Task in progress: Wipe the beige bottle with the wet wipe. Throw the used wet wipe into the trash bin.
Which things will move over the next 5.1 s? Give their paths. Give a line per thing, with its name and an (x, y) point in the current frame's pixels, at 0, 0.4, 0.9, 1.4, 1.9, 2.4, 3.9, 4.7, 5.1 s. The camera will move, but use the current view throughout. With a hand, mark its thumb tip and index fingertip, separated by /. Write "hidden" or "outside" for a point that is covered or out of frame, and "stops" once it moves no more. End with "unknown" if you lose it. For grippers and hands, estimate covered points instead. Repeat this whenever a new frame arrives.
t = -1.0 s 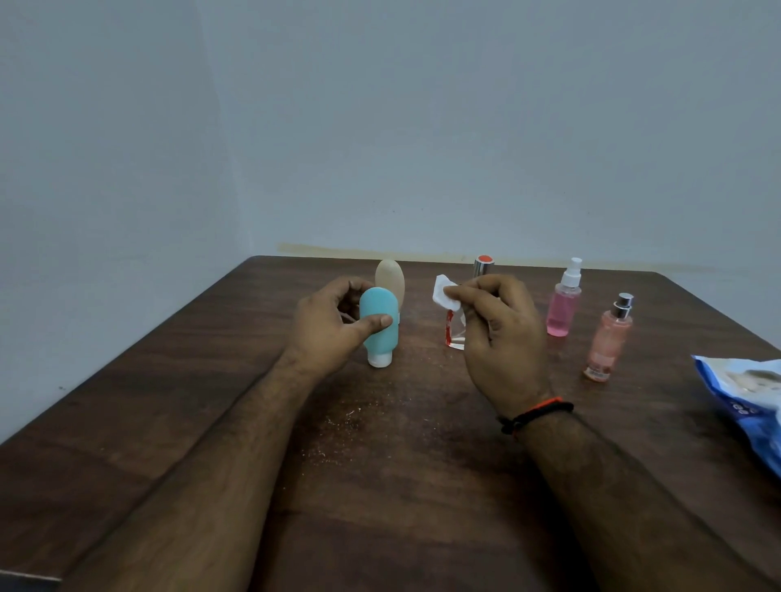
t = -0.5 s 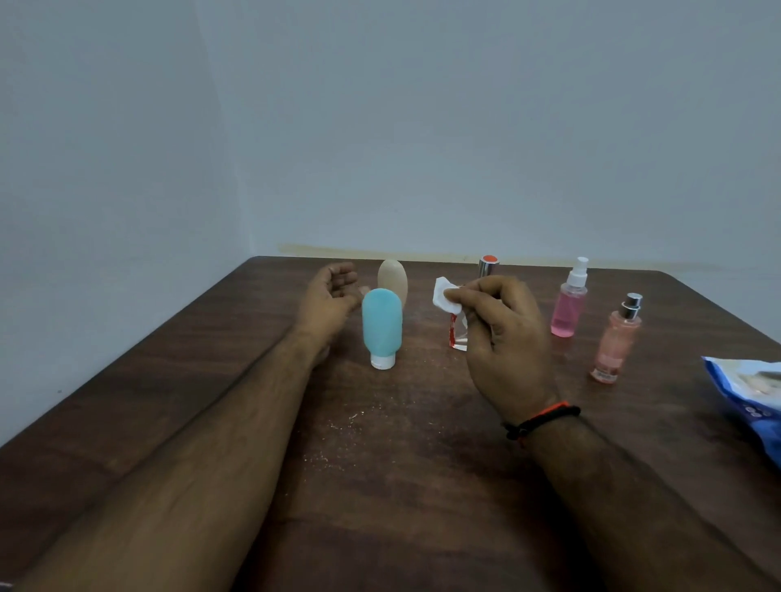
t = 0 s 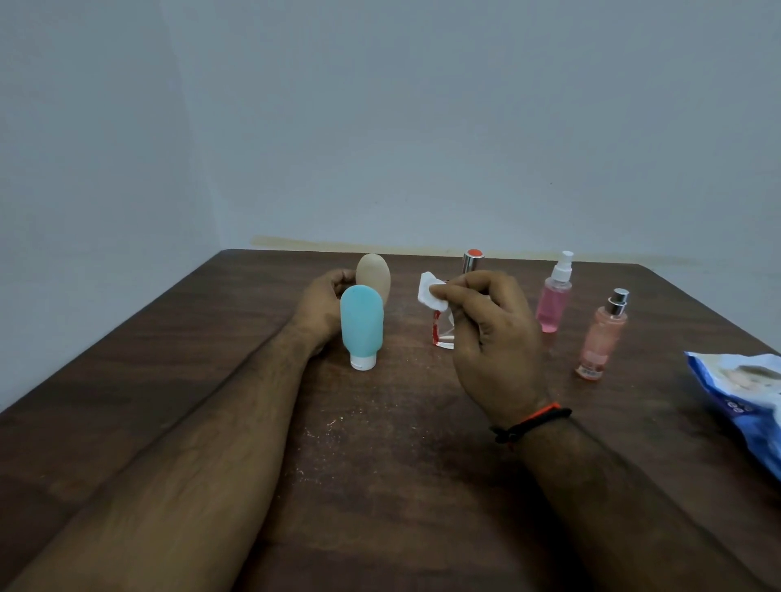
white wet wipe: (431, 290) (455, 280) (528, 305) (502, 323) (502, 321) (632, 372) (551, 408) (478, 499) (469, 479)
left hand: (376, 311)/(362, 280) (365, 313)/(356, 281) (454, 295)/(453, 292) (465, 352)/(435, 306) (472, 357)/(429, 307) (578, 403)/(554, 342) (563, 435)/(557, 419) (444, 491)/(474, 493) (484, 506)/(463, 465)
right hand: (462, 302)/(443, 282) (486, 293)/(467, 273) (556, 314)/(529, 287) (508, 330)/(505, 305) (507, 326)/(508, 304) (630, 367)/(637, 357) (570, 429)/(566, 410) (499, 500)/(488, 499) (503, 502)/(496, 494)

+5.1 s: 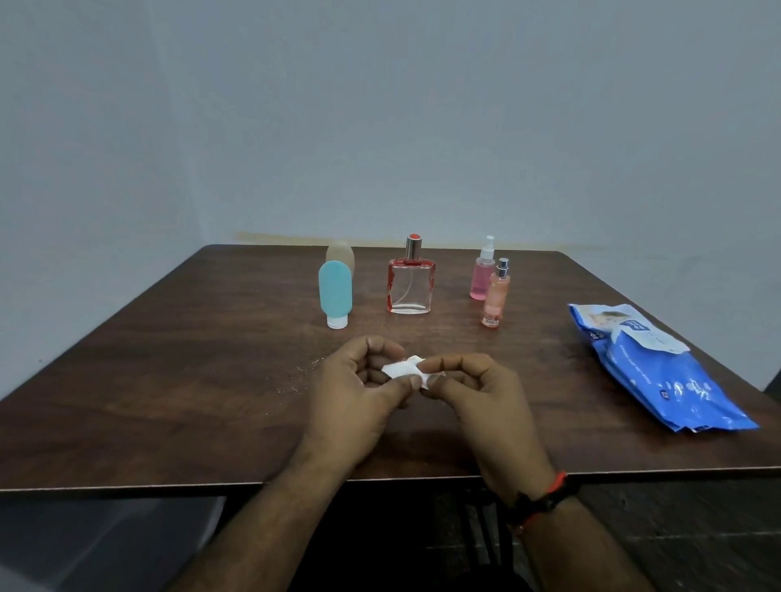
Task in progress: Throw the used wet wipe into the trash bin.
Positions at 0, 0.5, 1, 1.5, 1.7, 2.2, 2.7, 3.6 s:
white wet wipe: (408, 370) (455, 370) (497, 390) (607, 469) (674, 526) outside outside outside
left hand: (416, 382)/(402, 357) (443, 382)/(461, 354) (498, 408)/(497, 374) (604, 472)/(607, 455) (666, 524)/(667, 508) outside outside outside
right hand: (429, 381)/(421, 370) (458, 380)/(462, 355) (505, 394)/(510, 381) (621, 473)/(631, 463) (693, 531)/(701, 522) outside outside outside

